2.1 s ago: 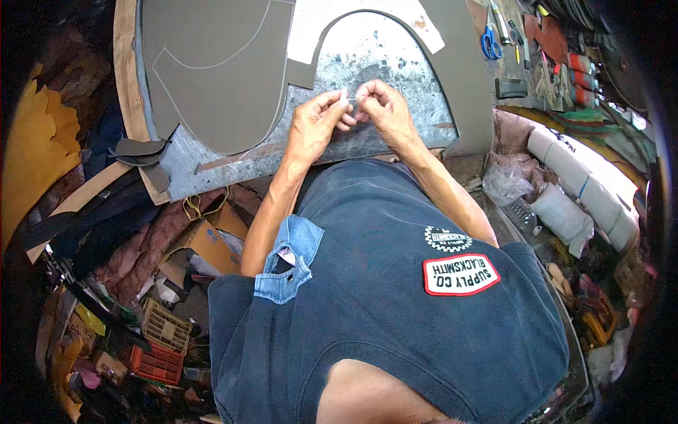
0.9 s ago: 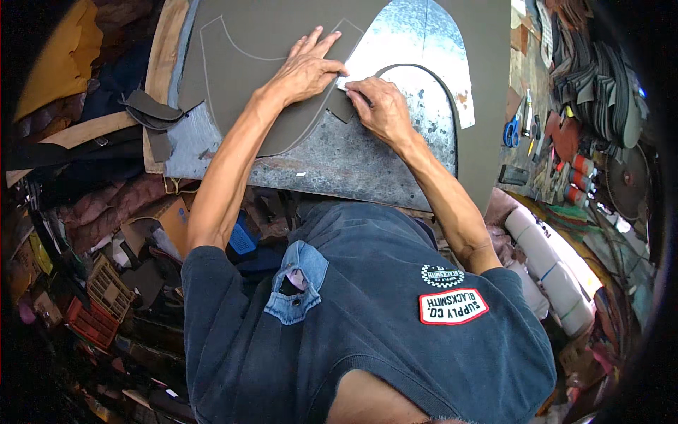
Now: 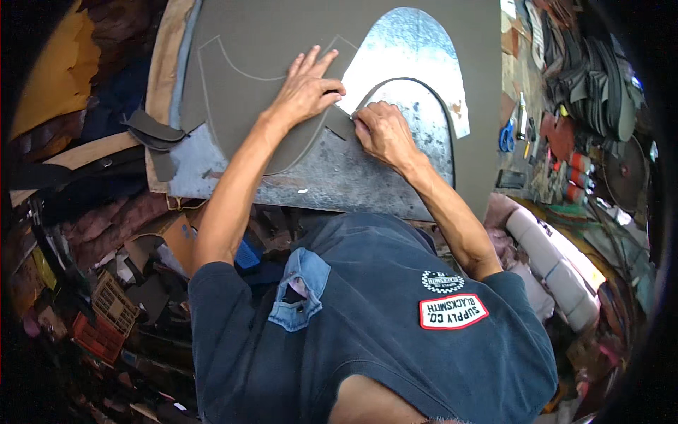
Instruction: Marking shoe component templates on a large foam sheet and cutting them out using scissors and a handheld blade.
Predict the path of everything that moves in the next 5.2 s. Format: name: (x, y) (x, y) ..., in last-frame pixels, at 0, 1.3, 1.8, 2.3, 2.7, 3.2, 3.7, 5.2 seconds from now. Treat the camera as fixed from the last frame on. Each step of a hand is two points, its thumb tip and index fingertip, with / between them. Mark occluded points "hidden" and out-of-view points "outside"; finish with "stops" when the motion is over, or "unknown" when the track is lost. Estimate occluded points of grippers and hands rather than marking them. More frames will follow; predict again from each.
small white marking chalk: (353, 117) (413, 76) (466, 96) (466, 114) (467, 113) (468, 114) (364, 52) (449, 41)
left hand: (339, 98)/(342, 90) (348, 104)/(353, 90) (351, 103)/(349, 77) (350, 105)/(349, 81) (353, 104)/(351, 80) (357, 104)/(357, 82) (431, 105)/(414, 76) (423, 117)/(413, 79)
right hand: (361, 125)/(360, 119) (418, 78)/(416, 74) (474, 99)/(472, 96) (471, 117)/(468, 113) (472, 114)/(469, 111) (476, 115)/(472, 111) (379, 48)/(374, 40) (455, 44)/(453, 40)

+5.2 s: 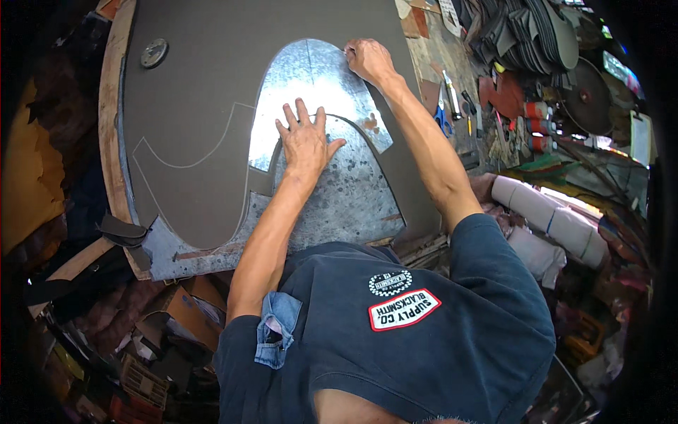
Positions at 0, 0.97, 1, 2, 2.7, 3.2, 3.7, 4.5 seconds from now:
small white marking chalk: (346, 53) hidden hidden (370, 115) (383, 147) (361, 202) (319, 182) hidden
left hand: (342, 141)/(320, 108) (342, 137)/(319, 102) (342, 137)/(319, 102) (270, 155)/(271, 144) (270, 156)/(272, 144) (230, 181)/(227, 163) (236, 224)/(210, 201) (227, 232)/(194, 214)
right hand: (353, 53)/(351, 50) (382, 153)/(383, 154) (376, 159)/(376, 160) (374, 120)/(373, 115) (389, 146)/(387, 142) (372, 200)/(366, 197) (323, 183)/(316, 172) (364, 134)/(382, 122)

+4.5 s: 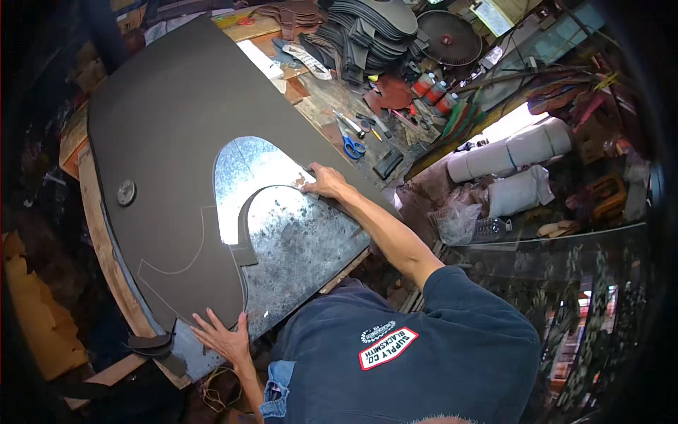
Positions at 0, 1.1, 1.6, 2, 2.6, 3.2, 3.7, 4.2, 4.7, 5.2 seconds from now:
arched sheet-metal template: (250, 164) (317, 78) stops
handheld cutting blade: (351, 125) (351, 125) (351, 125) (306, 159) (214, 242) (145, 278) (144, 278) (171, 302) (207, 323) (250, 327)
left hand: (240, 315)/(206, 309) (236, 325)/(202, 316) (234, 327)/(199, 318) (241, 319)/(207, 310) (152, 275)/(141, 262) (149, 270)/(139, 255) (149, 268)/(139, 253) (148, 268)/(138, 253) (145, 268)/(135, 253) (170, 296)/(147, 279)
right hand: (302, 188)/(311, 173) (292, 88)/(294, 86) (315, 117)/(309, 116) (354, 125)/(354, 125) (226, 245)/(214, 231) (153, 277)/(149, 270) (150, 276)/(153, 273) (178, 305)/(178, 298) (215, 328)/(208, 318) (255, 333)/(246, 324)

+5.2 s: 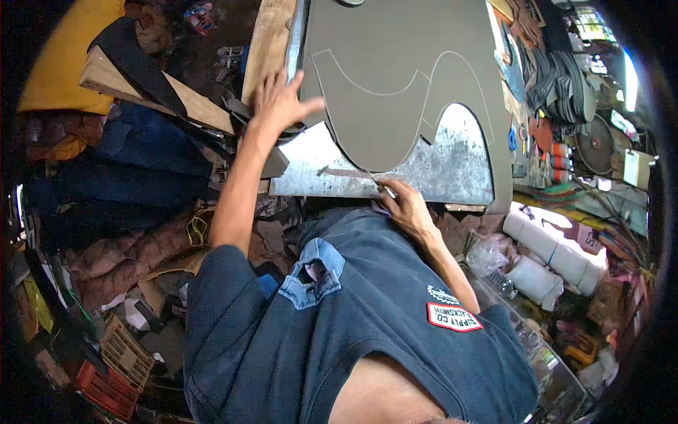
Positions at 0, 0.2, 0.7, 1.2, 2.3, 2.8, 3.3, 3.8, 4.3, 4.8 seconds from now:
handheld cutting blade: (381, 187) (392, 174) (388, 80) (322, 50) (342, 42) (338, 56) (332, 56) (339, 67) (370, 92) (380, 96)
curled gray foam offcut strip: (246, 114) (235, 117) (251, 52) (248, 48) (248, 48) (248, 38) (260, 48) stops
left hand: (313, 101)/(298, 70) (286, 124)/(279, 100) (230, 57)/(220, 48) (302, 69)/(295, 57) (299, 65)/(295, 59) (283, 47)/(284, 41) (320, 55)/(324, 45) (318, 57)/(323, 47) (312, 58)/(319, 46) (377, 113)/(362, 76)
right hand: (384, 195)/(380, 181) (397, 183)/(395, 168) (386, 86)/(380, 72) (325, 52)/(315, 48) (345, 43)/(336, 41) (344, 64)/(341, 55) (336, 66)/(335, 60) (344, 76)/(341, 71) (378, 101)/(372, 96) (388, 103)/(380, 98)

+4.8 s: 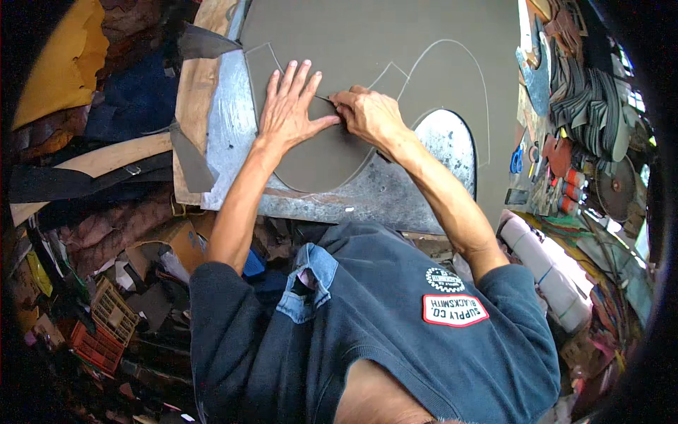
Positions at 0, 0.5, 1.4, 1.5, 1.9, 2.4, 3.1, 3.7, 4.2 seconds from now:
handheld cutting blade: (329, 101) (357, 98) (393, 70) (393, 64) (398, 55) (402, 44) (399, 70) (415, 86) (419, 89)
left hand: (334, 116)/(319, 70) (357, 115)/(339, 67) (375, 117)/(349, 68) (374, 117)/(347, 68) (374, 117)/(348, 68) (370, 116)/(347, 67) (385, 69)/(390, 58) (383, 66)/(386, 60) (388, 66)/(392, 59)
right hand: (345, 106)/(338, 98) (372, 100)/(363, 94) (403, 67)/(391, 66) (406, 63)/(394, 63) (406, 54)/(398, 53) (411, 47)/(400, 42) (408, 81)/(403, 71) (425, 97)/(420, 88) (426, 100)/(424, 89)

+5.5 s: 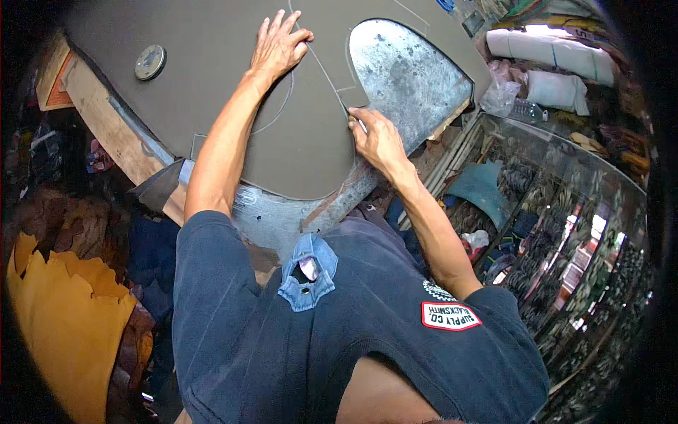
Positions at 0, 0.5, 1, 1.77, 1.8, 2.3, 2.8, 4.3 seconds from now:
handheld cutting blade: (352, 117) (356, 147) (379, 188) (391, 129) (396, 124) (393, 113) (389, 139) hidden
curved gray foam shoe piece: (299, 148) (299, 148) (299, 148) (297, 147) (297, 147) (283, 153) (303, 182) outside
left hand: (300, 43)/(307, 34) (294, 41)/(300, 33) (284, 43)/(287, 29) (282, 172)/(287, 150) (282, 170)/(285, 150) (279, 182)/(273, 170) (306, 204)/(307, 193) (354, 87)/(343, 76)
right hand: (356, 123)/(354, 112) (361, 154)/(359, 142) (375, 194)/(372, 182) (391, 132)/(384, 112) (393, 128)/(386, 110) (395, 117)/(387, 107) (382, 152)/(377, 146) unknown

